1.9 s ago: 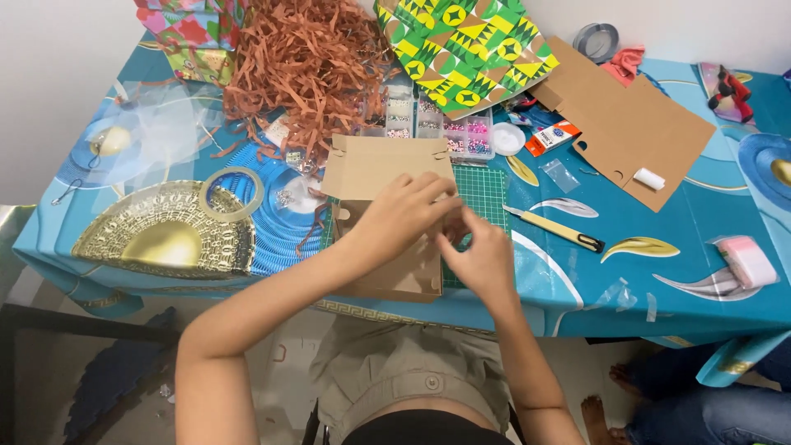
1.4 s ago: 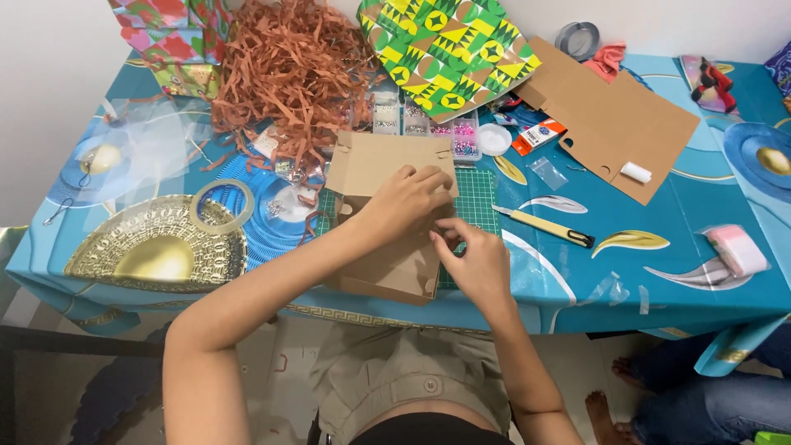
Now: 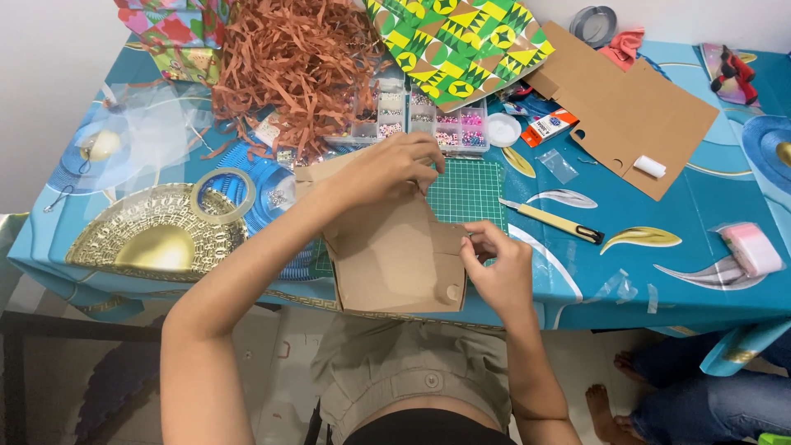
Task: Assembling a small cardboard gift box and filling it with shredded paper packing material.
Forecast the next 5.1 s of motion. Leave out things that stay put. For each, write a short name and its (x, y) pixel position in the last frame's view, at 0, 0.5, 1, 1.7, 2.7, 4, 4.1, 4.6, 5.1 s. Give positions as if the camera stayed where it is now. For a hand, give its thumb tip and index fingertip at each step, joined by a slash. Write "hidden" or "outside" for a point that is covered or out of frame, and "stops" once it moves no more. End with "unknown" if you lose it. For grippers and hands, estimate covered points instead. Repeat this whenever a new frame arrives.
small brown cardboard box: (388, 235) (388, 236) (390, 242) (390, 239) (396, 254) (391, 253) (400, 253) (431, 229) (431, 232)
left hand: (421, 194)/(419, 191) (424, 200)/(418, 204) (431, 200)/(432, 201) (446, 222)/(437, 222) (439, 228)/(441, 227) (357, 291)/(317, 261) (366, 285)/(333, 250) (372, 244)/(374, 208) (376, 252)/(373, 211)
right hand: (468, 243)/(464, 229) (465, 235)/(457, 227) (452, 228)/(449, 226) (458, 223)/(446, 222) (448, 221)/(441, 236) (459, 234)/(453, 191) (463, 236)/(455, 193) (496, 234)/(515, 187) (495, 241)/(512, 197)

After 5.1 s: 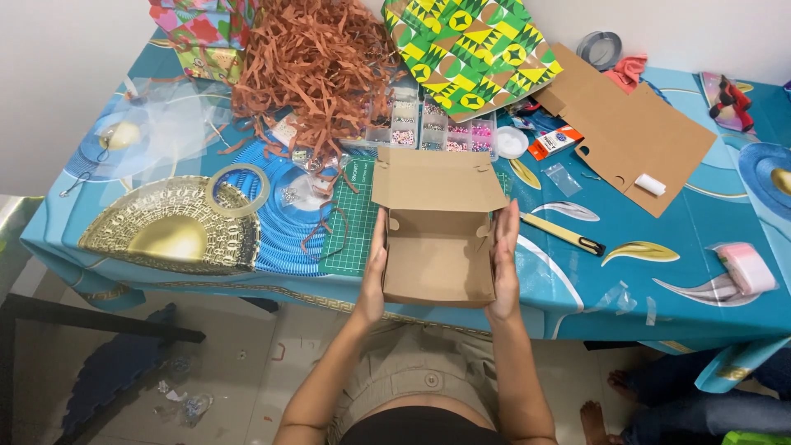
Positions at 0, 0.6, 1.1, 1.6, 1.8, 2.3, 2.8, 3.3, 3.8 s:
large pile of orange shredded paper: (313, 70) (312, 59) (305, 51) (312, 50) (315, 54) stops
handful of orange shredded paper: hidden hidden outside outside outside (431, 232) (446, 250) (438, 251) (435, 248)
left hand: (384, 246)/(381, 208) (306, 128)/(310, 124) outside (403, 55)/outside (405, 89)/(401, 46) (416, 209)/(434, 201) (412, 265)/(432, 231) (392, 214)/(398, 201) (351, 134)/(319, 138)
right hand: (500, 241)/(517, 201) (530, 236)/(551, 223) (380, 42)/outside outside outside (461, 249)/(435, 231) (464, 267)/(445, 249) (463, 247)/(450, 239) (459, 261)/(460, 262)

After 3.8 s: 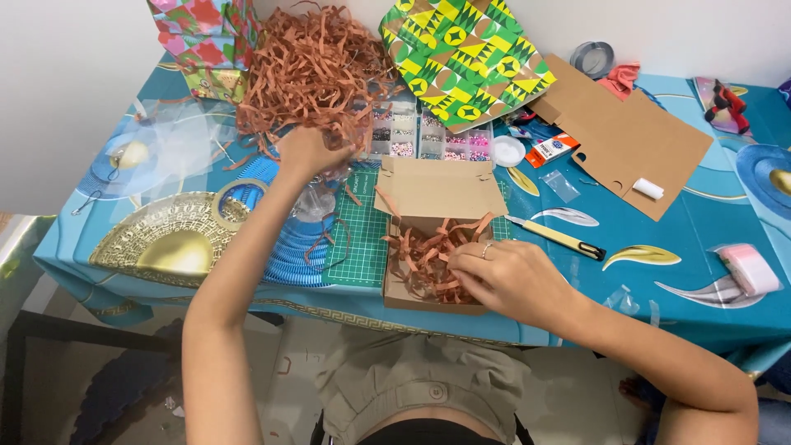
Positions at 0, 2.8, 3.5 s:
large pile of orange shredded paper: (316, 79) (343, 91) (295, 90)
right hand: (459, 273)/(459, 274) (374, 86)/(371, 81) (450, 115)/(435, 101)

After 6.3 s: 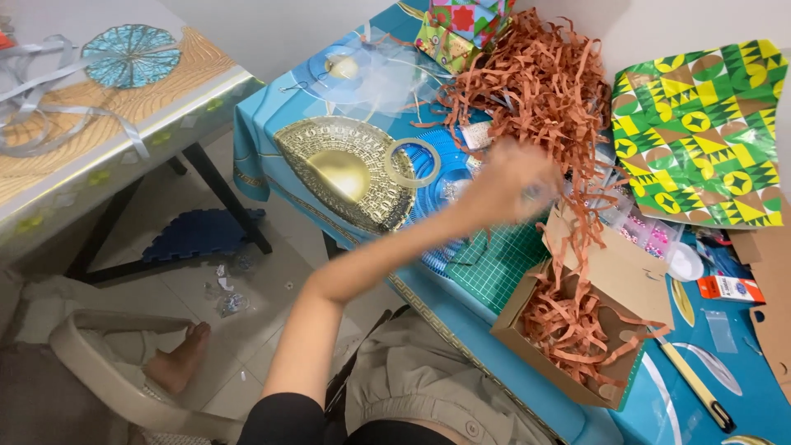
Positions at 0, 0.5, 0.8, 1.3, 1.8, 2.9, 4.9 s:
large pile of orange shredded paper: (534, 94) (540, 96) (538, 92) (529, 104) (518, 94) (514, 110) (519, 115)
left hand: (553, 189)/(552, 183) (490, 113)/(519, 74) (494, 36)/(494, 30) (499, 95)/(542, 72) (467, 2)/(472, 14) unknown

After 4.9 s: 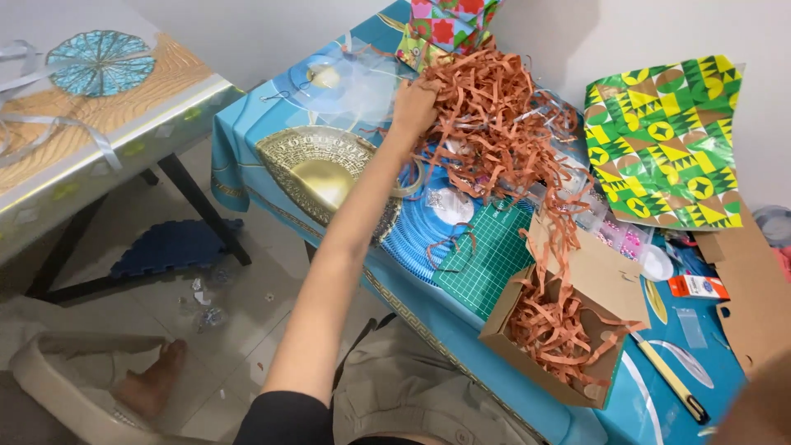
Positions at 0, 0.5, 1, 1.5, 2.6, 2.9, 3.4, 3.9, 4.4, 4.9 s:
large pile of orange shredded paper: (494, 121) (490, 124) (473, 116) (473, 116) (487, 99) (484, 105) (490, 97) (508, 83) (497, 106) (470, 132)
left hand: (423, 106)/(432, 97) (435, 120)/(446, 106) (544, 327)/(554, 317) (494, 145)/(483, 166) (449, 119)/(459, 109) (451, 153)/(444, 140) (411, 105)/(444, 82) (506, 63)/(517, 20) (496, 105)/(492, 89) (443, 62)/(452, 64)
right hand: (723, 48)/(622, 86) (584, 324)/(527, 315) (573, 348)/(535, 301) (632, 375)/(555, 323) (517, 122)/(503, 105) (502, 138)/(499, 117) (494, 147)/(512, 90) (478, 63)/(470, 85) outside/(543, 32) (591, 91)/(592, 116)

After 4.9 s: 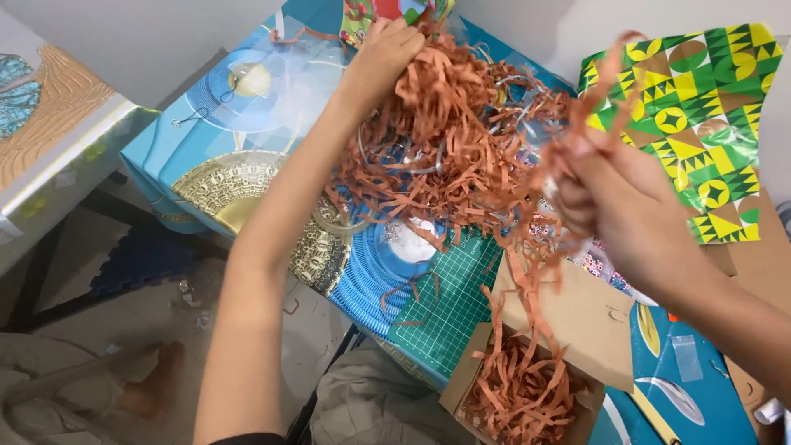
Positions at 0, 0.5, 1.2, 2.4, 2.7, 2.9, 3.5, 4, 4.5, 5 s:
large pile of orange shredded paper: (439, 138) (432, 135) (442, 153) (437, 161) (440, 157) (452, 175) stops
handful of orange shredded paper: (522, 393) (521, 392) (534, 408) outside outside (537, 419) (542, 438) (523, 406) (536, 434) (536, 434)
left hand: (400, 49)/(411, 53) (362, 99)/(400, 46) (492, 415)/(497, 378) (536, 195)/(548, 203) (495, 175)/(501, 171) (493, 249)/(507, 242) (507, 407)/(508, 391) (499, 402)/(493, 389) (480, 286)/(505, 280) (513, 279)/(510, 275)
right hand: (570, 140)/(569, 179) (554, 422)/(517, 371) outside/(520, 441) outside/(600, 437) outside/(573, 411) outside/(573, 421) outside (549, 433)/(551, 431) (520, 360)/(536, 331) (557, 356)/(548, 354)

